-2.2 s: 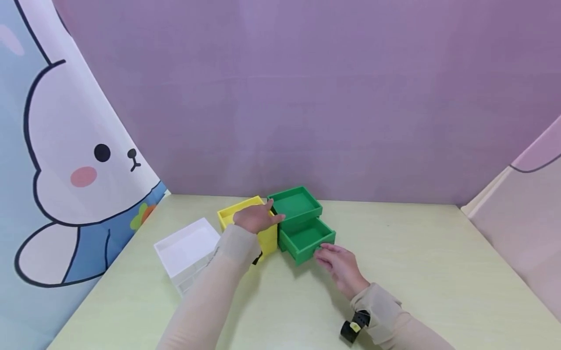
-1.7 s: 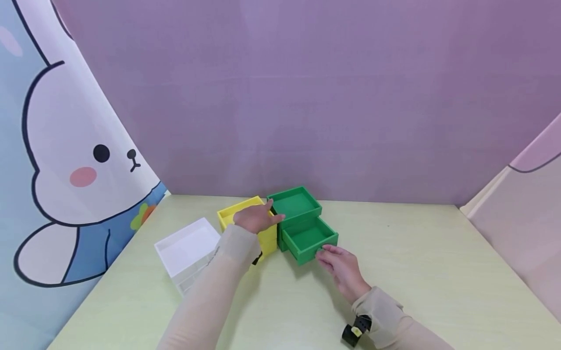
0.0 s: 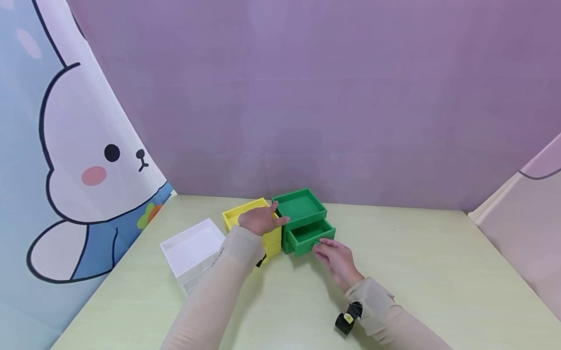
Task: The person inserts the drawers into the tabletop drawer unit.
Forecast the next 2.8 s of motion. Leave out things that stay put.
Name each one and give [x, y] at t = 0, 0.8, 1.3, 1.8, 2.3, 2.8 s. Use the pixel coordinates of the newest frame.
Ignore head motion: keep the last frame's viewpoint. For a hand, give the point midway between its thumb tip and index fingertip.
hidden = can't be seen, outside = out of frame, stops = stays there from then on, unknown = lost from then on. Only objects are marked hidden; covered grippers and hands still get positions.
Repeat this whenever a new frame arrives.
right hand: [315, 245] [316, 246] [317, 246] [317, 241] [313, 235] [310, 234]

